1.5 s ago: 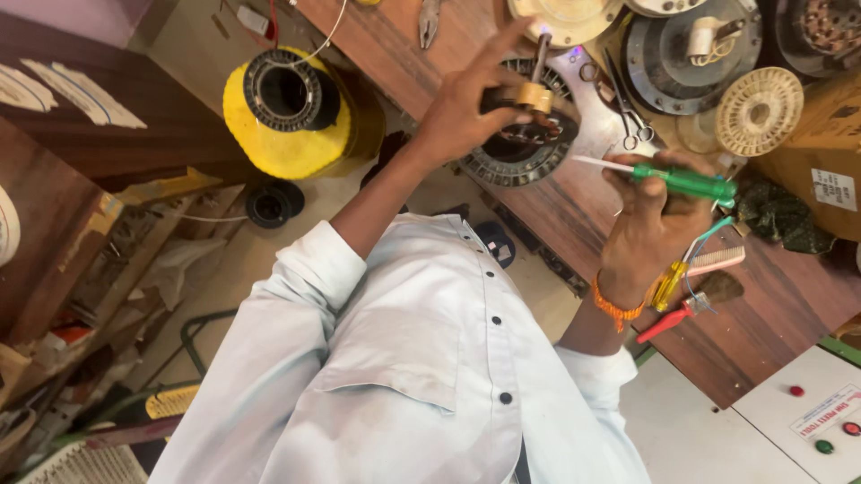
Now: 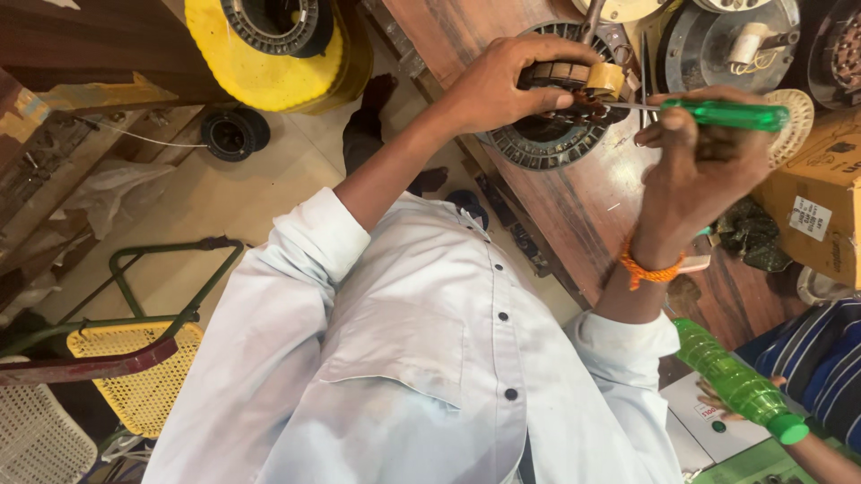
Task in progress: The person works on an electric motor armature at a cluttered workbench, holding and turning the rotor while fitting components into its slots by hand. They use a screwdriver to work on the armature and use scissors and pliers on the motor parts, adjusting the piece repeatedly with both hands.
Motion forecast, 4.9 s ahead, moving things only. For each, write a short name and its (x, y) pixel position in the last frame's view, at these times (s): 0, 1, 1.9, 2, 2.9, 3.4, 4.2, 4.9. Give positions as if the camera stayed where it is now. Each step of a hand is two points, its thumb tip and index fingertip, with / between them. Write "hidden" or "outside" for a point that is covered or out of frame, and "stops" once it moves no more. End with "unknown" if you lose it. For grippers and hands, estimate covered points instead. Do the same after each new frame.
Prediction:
motor armature with shaft and copper windings: (572, 89) (582, 101) (586, 97) (587, 98) (567, 98) (563, 101) (561, 93) (563, 80)
green-handled screwdriver: (706, 113) (663, 140) (672, 114) (670, 114) (684, 144) (657, 128) (646, 148) (588, 227)
strip of tan tape: (604, 79) (608, 87) (616, 84) (615, 86) (577, 88) (570, 90) (572, 85) (574, 59)
left hand: (569, 107)/(590, 57) (578, 114)/(589, 78) (588, 119)/(600, 74) (585, 120)/(597, 76) (559, 127)/(590, 78) (555, 120)/(577, 79) (559, 117)/(579, 71) (568, 77)/(578, 41)
right hand: (679, 91)/(694, 86) (630, 116)/(647, 121) (644, 97)/(661, 93) (640, 102)/(658, 99) (660, 129)/(667, 123) (628, 114)/(641, 113) (621, 129)/(634, 126) (585, 216)/(581, 217)

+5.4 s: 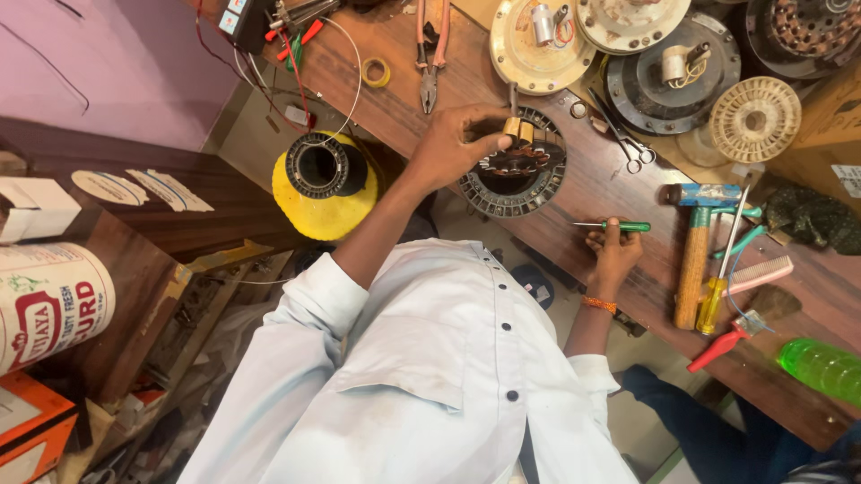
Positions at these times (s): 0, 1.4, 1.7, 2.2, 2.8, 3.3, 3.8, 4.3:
motor armature with shaft and copper windings: (513, 144) (508, 139) (524, 144) (527, 141) (502, 159) stops
green-handled screwdriver: (619, 226) hidden hidden (603, 197) stops
strip of tan tape: (519, 130) (570, 104) (582, 111) (668, 147) (642, 222) stops
left hand: (505, 142)/(509, 117) (517, 158)/(505, 85) (538, 160)/(527, 121) (536, 155)/(524, 114) (421, 200)/(424, 190) (414, 260)/(417, 243) (483, 270)/(494, 260) (492, 343)/(508, 337)
right hand: (615, 211)/(613, 211) (543, 121)/(559, 124) (552, 129)/(563, 136) (630, 151)/(624, 168) (606, 228)/(595, 225) (702, 378)/(694, 368) (490, 387)/(486, 379) (476, 449)/(475, 438)

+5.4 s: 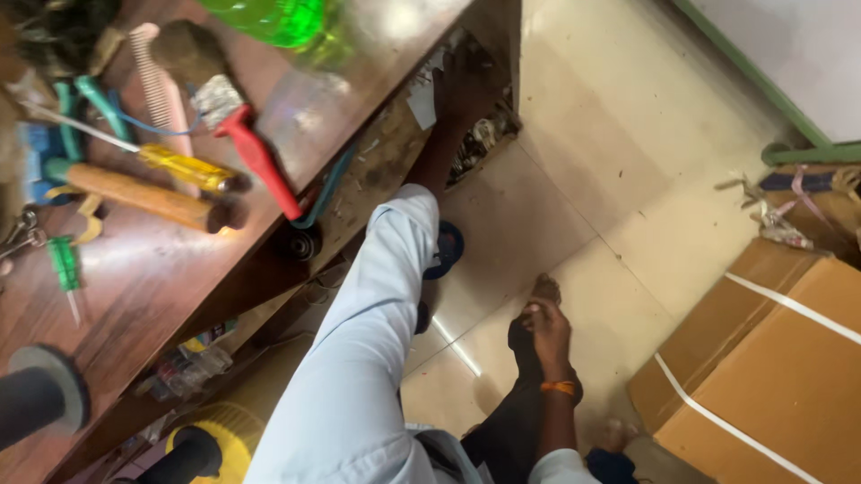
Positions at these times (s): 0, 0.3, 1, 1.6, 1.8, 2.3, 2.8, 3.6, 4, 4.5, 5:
small white insulation paper piece: hidden hidden hidden hidden hidden (594, 237) (537, 281) (351, 428) (243, 456) (226, 461) (60, 217)
left hand: (526, 72)/(503, 20) (526, 67)/(493, 59) (532, 190)/(525, 166) (351, 388)/(351, 385) (369, 408)/(368, 402) (357, 329)/(355, 328) (354, 341)/(353, 340) outside outside outside outside
right hand: (520, 275)/(513, 270) (564, 325)/(557, 323) (554, 352)/(549, 335) (546, 436)/(564, 445) (590, 379)/(585, 380) (595, 219)/(616, 214) (576, 211)/(583, 208) outside outside outside outside

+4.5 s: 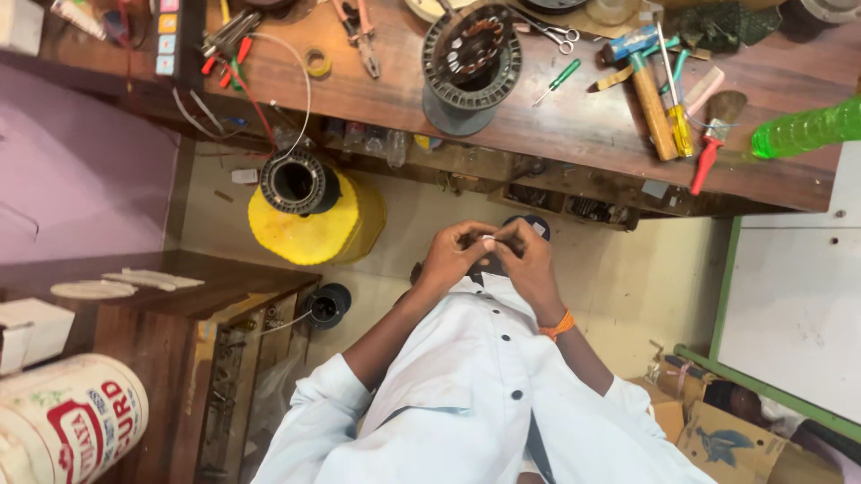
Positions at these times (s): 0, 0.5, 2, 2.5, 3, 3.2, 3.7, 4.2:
small white insulation paper piece: (487, 241) (581, 66) (513, 77) (540, 91) (537, 83) (534, 83) (523, 71) hidden
steel scissors: (548, 31) (548, 31) (603, 93) (558, 107) (554, 95) (550, 96) (637, 56) (593, 43)
left hand: (491, 243)/(496, 233) (464, 164)/(464, 168) (510, 39)/(510, 37) (548, 40)/(547, 43) (542, 31)/(539, 36) (538, 31)/(535, 37) (524, 25)/(531, 24) (521, 86)/(533, 16)
right hand: (489, 244)/(499, 243) (569, 40)/(584, 36) (575, 145)/(568, 137) (549, 178)/(523, 148) (549, 157)/(527, 140) (543, 163)/(526, 144) (577, 113)/(566, 102) (531, 91)/(540, 72)

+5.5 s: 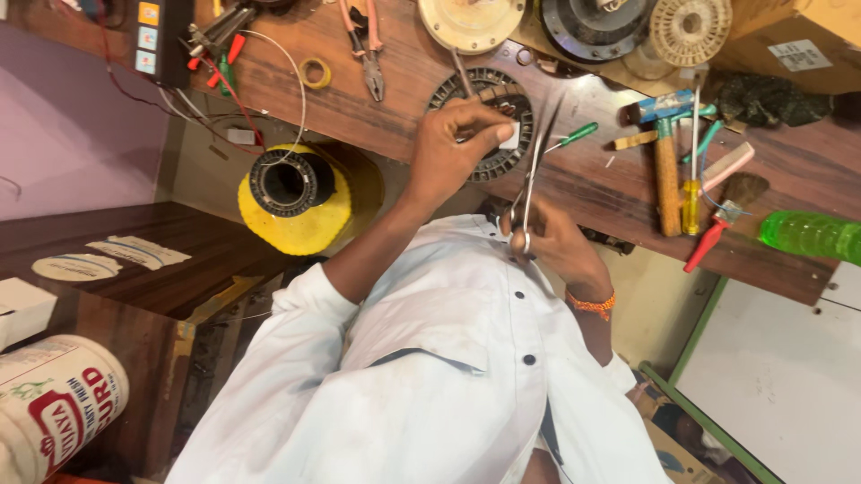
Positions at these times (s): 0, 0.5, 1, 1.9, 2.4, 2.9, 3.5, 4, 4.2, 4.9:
small white insulation paper piece: (509, 136) (506, 114) (498, 111) (496, 115) (499, 127) (490, 126) (486, 111) (474, 150) (480, 166) (485, 179)
steel scissors: (533, 175) (513, 170) (509, 169) (629, 125) (510, 174) (501, 177) (524, 207) (587, 171) stops
left hand: (505, 131)/(506, 123) (504, 105)/(504, 100) (497, 102)/(499, 97) (493, 111)/(486, 86) (494, 121)/(496, 115) (490, 117)/(489, 118) (482, 101)/(486, 97) (463, 148)/(461, 148) (474, 167)/(470, 160) (484, 174)/(485, 171)
right hand: (504, 239)/(501, 203) (495, 244)/(484, 209) (496, 240)/(485, 206) (546, 166)/(552, 126) (496, 250)/(491, 210) (488, 253)/(483, 222) (512, 230)/(512, 214) (588, 198)/(596, 182) (562, 165)/(565, 141) (499, 186)/(502, 175)

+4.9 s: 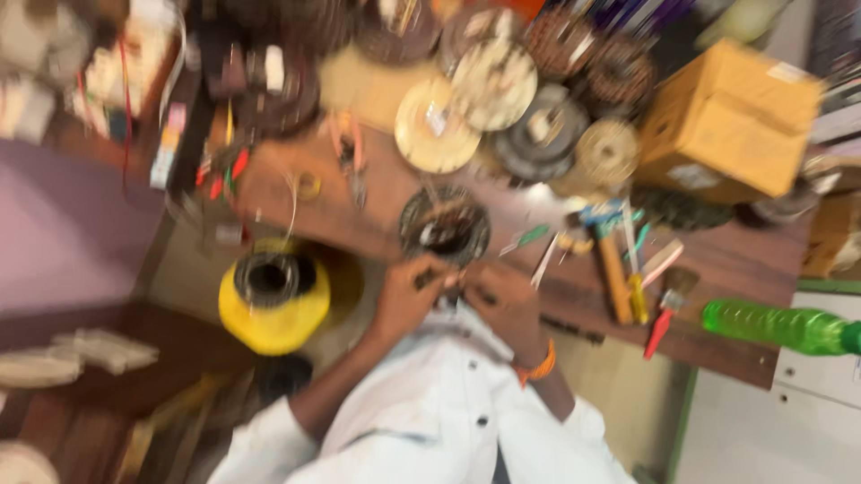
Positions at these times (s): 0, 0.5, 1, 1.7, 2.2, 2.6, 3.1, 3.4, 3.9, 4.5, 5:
small white insulation paper piece: (453, 281) (454, 253) (443, 252) (449, 229) (452, 225) (439, 234) (448, 240) (446, 241) (438, 241) (427, 238) (445, 255)
left hand: (453, 277)/(454, 274) (444, 256)/(446, 248) (438, 256)/(433, 245) (450, 234)/(449, 229) (447, 230)/(444, 219) (433, 236)/(433, 232) (444, 236)/(445, 238) (438, 243)/(439, 244) (428, 242)/(423, 239) (419, 245)/(415, 239) (432, 274)/(434, 252)
right hand: (465, 287)/(467, 278) (460, 264)/(463, 256) (450, 251)/(448, 243) (457, 227)/(453, 222) (461, 231)/(462, 219) (447, 241)/(446, 230) (449, 253)/(456, 242) (448, 252)/(451, 243) (444, 233)/(441, 230) (429, 240)/(432, 231) (452, 248)/(452, 247)

